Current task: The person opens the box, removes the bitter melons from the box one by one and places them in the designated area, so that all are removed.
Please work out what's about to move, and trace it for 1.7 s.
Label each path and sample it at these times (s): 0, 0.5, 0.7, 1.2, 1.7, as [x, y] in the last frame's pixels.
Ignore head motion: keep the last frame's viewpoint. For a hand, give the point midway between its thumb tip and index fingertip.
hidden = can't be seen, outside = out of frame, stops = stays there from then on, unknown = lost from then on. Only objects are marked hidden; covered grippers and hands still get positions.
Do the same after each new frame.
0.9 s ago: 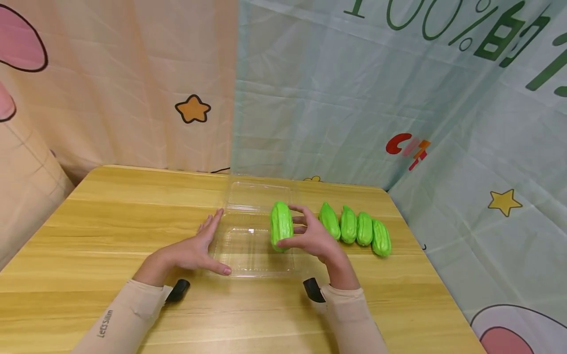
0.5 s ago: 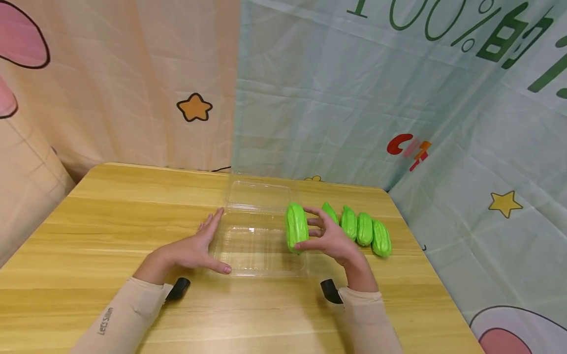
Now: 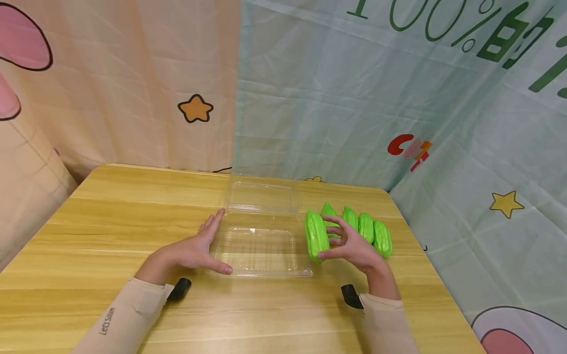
green bitter melon: [316, 236] [328, 257] [332, 263] [334, 266] hidden
right hand: [318, 237] [332, 258] [335, 262] [336, 266] unknown

